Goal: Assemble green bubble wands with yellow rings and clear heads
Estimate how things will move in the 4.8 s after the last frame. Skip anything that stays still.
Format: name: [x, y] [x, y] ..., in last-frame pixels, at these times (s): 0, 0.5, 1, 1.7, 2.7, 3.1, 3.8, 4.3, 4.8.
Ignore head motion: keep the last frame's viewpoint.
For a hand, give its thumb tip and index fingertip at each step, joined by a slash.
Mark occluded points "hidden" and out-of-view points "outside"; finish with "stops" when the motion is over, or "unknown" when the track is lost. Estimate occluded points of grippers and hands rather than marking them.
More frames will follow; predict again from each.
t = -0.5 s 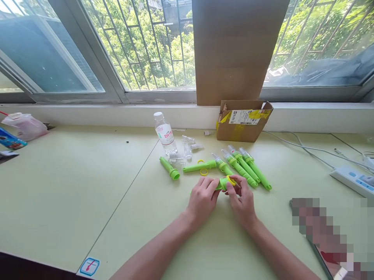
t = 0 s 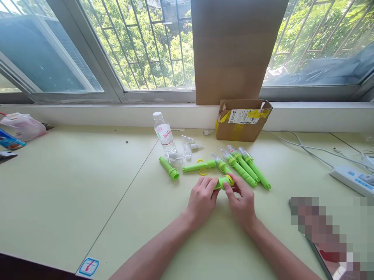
left hand: [217, 188]/[220, 183] [215, 187]/[218, 182] [213, 185]/[217, 183] [211, 187]/[215, 186] [221, 188]/[221, 186] [223, 187]/[222, 192] [219, 189]/[219, 184] stops
right hand: [226, 183]/[226, 174] [223, 184]/[226, 177] [223, 184]/[227, 180] [222, 184]/[226, 187] [224, 184]/[229, 186] [224, 185]/[226, 186] [228, 183]/[227, 174] [225, 185]/[224, 171] [231, 182]/[227, 171]

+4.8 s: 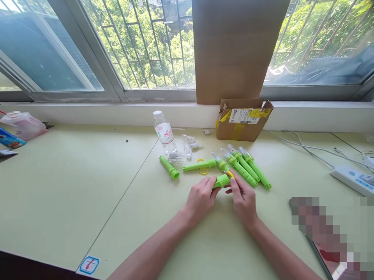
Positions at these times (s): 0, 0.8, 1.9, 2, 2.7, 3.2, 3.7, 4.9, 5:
green bubble wand tube: [215, 184] [215, 184] [214, 185] [213, 186] [212, 199] [213, 194] [215, 187] stops
left hand: [219, 187]/[220, 183] [218, 188]/[219, 184] [217, 188]/[217, 187] [219, 188]/[221, 187] [224, 186]/[224, 197] [224, 188]/[226, 194] [221, 191]/[216, 189] [221, 185]/[221, 193] [222, 186]/[221, 191]
right hand: [232, 181]/[227, 171] [224, 185]/[227, 177] [223, 185]/[228, 186] [224, 185]/[229, 185] [225, 185]/[230, 184] [221, 188]/[230, 183] [226, 183]/[235, 180] stops

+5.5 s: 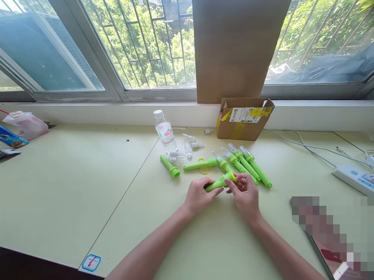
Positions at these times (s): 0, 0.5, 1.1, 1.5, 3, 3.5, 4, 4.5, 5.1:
left hand: [222, 189]/[217, 189] [221, 182]/[217, 190] [223, 187]/[218, 186] [222, 185]/[217, 184] [221, 186]/[212, 176] [221, 184]/[212, 179] [220, 183]/[211, 179] [222, 188]/[218, 182] [216, 181]/[216, 183]

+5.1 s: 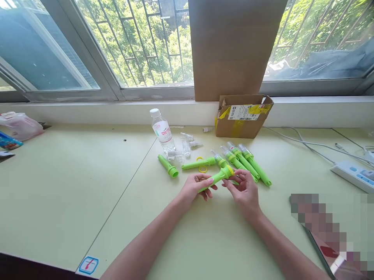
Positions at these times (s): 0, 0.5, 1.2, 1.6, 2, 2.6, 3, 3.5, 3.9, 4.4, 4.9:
left hand: [215, 180]/[215, 182] [220, 185]/[215, 181] [215, 179]/[213, 184] [219, 185]/[211, 180] [217, 182]/[213, 184] [213, 178]/[211, 190] [219, 186]/[213, 179] [216, 181]/[213, 181] [218, 187]/[213, 178] [217, 182]/[212, 180] [217, 182]/[210, 177]

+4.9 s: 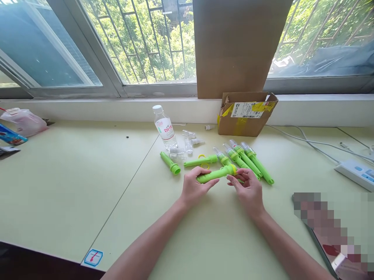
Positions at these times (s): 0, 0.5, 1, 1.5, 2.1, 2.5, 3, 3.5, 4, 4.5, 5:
left hand: [219, 180]/[212, 174] [217, 176]/[213, 180] [218, 180]/[211, 175] [218, 178]/[212, 179] [219, 179]/[211, 176] [217, 176]/[210, 175] [214, 173]/[209, 176] [217, 175]/[209, 172] [219, 179]/[212, 172] [216, 175]/[210, 175] [219, 180]/[215, 172]

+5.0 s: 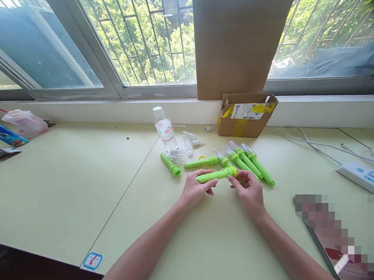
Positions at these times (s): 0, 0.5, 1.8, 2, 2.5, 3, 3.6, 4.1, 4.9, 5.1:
left hand: [219, 181]/[216, 174] [218, 177]/[213, 177] [214, 173]/[210, 175] [213, 171]/[209, 177] [218, 178]/[210, 179] [216, 175]/[208, 177] [217, 176]/[210, 175] [221, 181]/[213, 171] [216, 174]/[208, 177] [216, 175]/[208, 180]

